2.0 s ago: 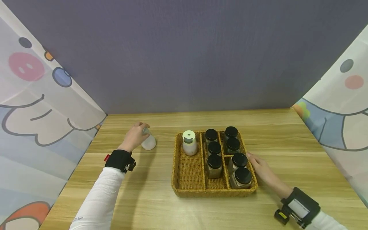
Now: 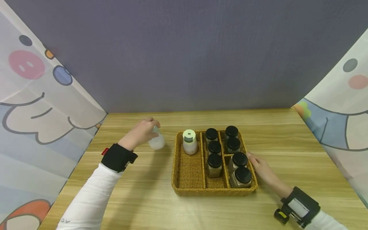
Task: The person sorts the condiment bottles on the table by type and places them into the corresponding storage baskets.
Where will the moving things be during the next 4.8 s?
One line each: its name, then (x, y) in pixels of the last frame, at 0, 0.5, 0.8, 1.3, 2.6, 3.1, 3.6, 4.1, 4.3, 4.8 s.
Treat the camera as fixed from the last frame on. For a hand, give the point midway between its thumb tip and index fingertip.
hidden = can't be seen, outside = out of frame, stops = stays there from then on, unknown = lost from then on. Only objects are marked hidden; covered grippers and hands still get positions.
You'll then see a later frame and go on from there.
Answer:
white seasoning bottle with pale blue lid: (155, 138) (160, 138) (163, 139) (168, 141) (184, 151) (188, 156) (190, 159) (191, 161) stops
left hand: (157, 133) (162, 134) (164, 134) (169, 137) (188, 148) (192, 155) (194, 158) (196, 159) stops

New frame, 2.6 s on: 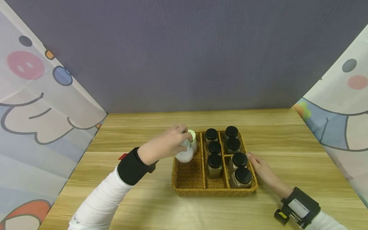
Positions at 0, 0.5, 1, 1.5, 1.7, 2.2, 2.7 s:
white seasoning bottle with pale blue lid: (184, 151) (188, 156) (190, 160) (191, 161) stops
left hand: (188, 148) (192, 155) (194, 158) (196, 160) stops

